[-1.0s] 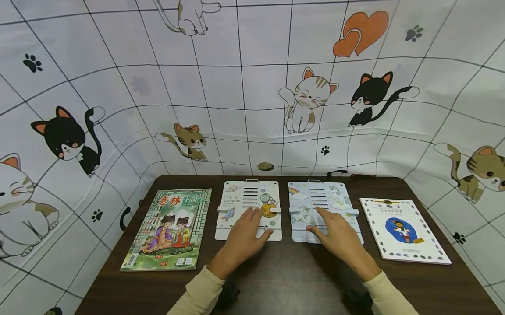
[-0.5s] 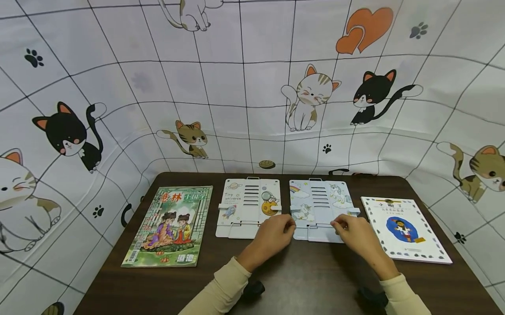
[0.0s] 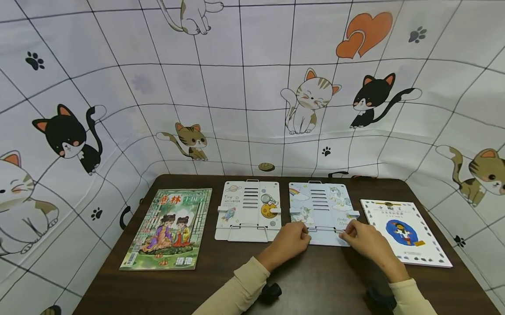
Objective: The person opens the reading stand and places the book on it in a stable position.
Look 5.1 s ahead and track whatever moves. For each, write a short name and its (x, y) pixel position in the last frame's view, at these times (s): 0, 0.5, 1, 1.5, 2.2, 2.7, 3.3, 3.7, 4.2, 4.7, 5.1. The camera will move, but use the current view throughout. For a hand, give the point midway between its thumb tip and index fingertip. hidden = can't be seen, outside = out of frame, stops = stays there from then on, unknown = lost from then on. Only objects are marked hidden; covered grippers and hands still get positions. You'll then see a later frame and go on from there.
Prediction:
light blue unicorn reading stand: (323, 210) (323, 210) (322, 210) (322, 211) (322, 211) (323, 210) (322, 210) (324, 204) (329, 201) stops
left hand: (304, 233) (306, 240) (306, 241) (306, 240) (299, 223) (290, 202) (294, 201) (293, 196) (294, 194) (296, 192) (297, 186)
right hand: (339, 233) (341, 241) (341, 241) (340, 241) (347, 226) (347, 203) (345, 201) (350, 196) (355, 196) (357, 201) (358, 211)

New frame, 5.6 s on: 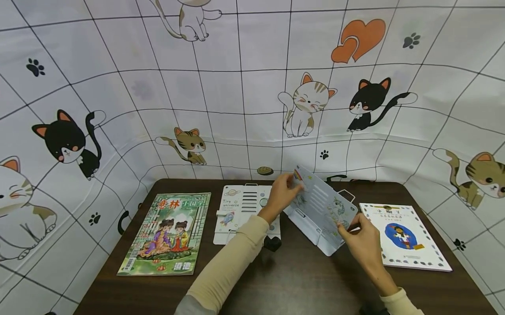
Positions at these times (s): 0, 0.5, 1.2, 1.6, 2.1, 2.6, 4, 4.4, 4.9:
light blue unicorn reading stand: (320, 205) (310, 207) (302, 208) (302, 207) (302, 207) (303, 208) (316, 195) stops
left hand: (296, 180) (299, 174) (297, 173) (294, 190) (302, 205) (301, 207) (291, 188) (289, 179) (289, 178)
right hand: (340, 225) (315, 225) (296, 228) (295, 227) (299, 224) (305, 171) (338, 173) (346, 180) (351, 183)

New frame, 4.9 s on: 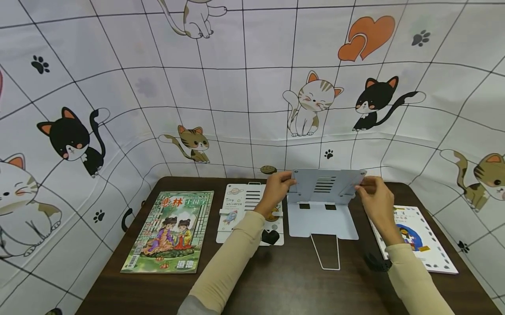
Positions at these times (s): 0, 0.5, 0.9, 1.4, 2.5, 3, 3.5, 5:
left hand: (293, 178) (293, 181) (292, 183) (293, 178) (290, 184) (292, 187) (296, 189) (296, 194)
right hand: (356, 183) (326, 244) (327, 270) (329, 270) (328, 224) (332, 223) (330, 220) (365, 189)

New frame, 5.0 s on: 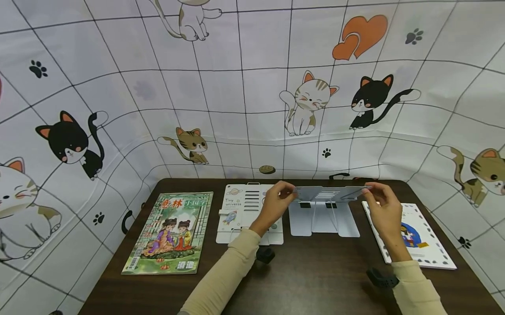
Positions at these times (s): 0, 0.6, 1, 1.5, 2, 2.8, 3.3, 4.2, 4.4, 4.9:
left hand: (294, 192) (301, 203) (316, 217) (334, 223) (348, 222) (326, 202) (310, 180) (311, 176) (308, 177) (301, 179)
right hand: (363, 186) (362, 178) (352, 169) (337, 162) (323, 161) (340, 172) (363, 199) (345, 222) (347, 222) (356, 215)

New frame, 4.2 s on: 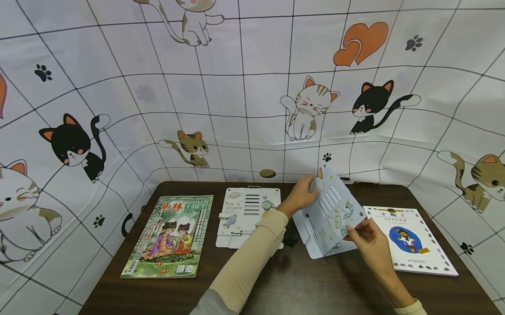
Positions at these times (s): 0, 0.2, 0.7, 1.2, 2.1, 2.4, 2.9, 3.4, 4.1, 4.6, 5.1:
light blue unicorn reading stand: (330, 210) (330, 210) (331, 210) (326, 203) (323, 200) (316, 199) stops
white picture book with blue circle: (406, 240) (406, 240) (406, 240) (406, 240) (406, 240) (406, 240) (406, 240) (404, 239) (392, 242) stops
left hand: (312, 180) (309, 181) (302, 183) (296, 190) (290, 192) (291, 190) (335, 215) (350, 234) (355, 241) (362, 246) (361, 250)
right hand: (346, 227) (348, 226) (357, 219) (359, 198) (354, 188) (376, 199) (406, 220) (418, 235) (412, 244) unknown

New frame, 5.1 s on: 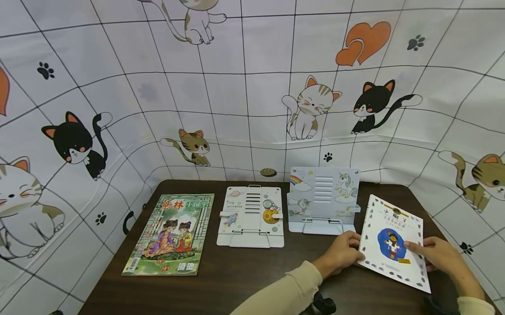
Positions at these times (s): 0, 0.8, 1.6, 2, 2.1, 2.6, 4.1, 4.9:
white picture book with blue circle: (392, 243) (390, 227) (364, 205) (352, 191) (349, 188) (337, 178) (326, 177) (324, 191)
left hand: (361, 250) (356, 229) (334, 199) (322, 190) (320, 188) (309, 178) (299, 179) (296, 187)
right hand: (411, 244) (413, 219) (387, 197) (375, 182) (372, 178) (358, 167) (345, 169) (343, 184)

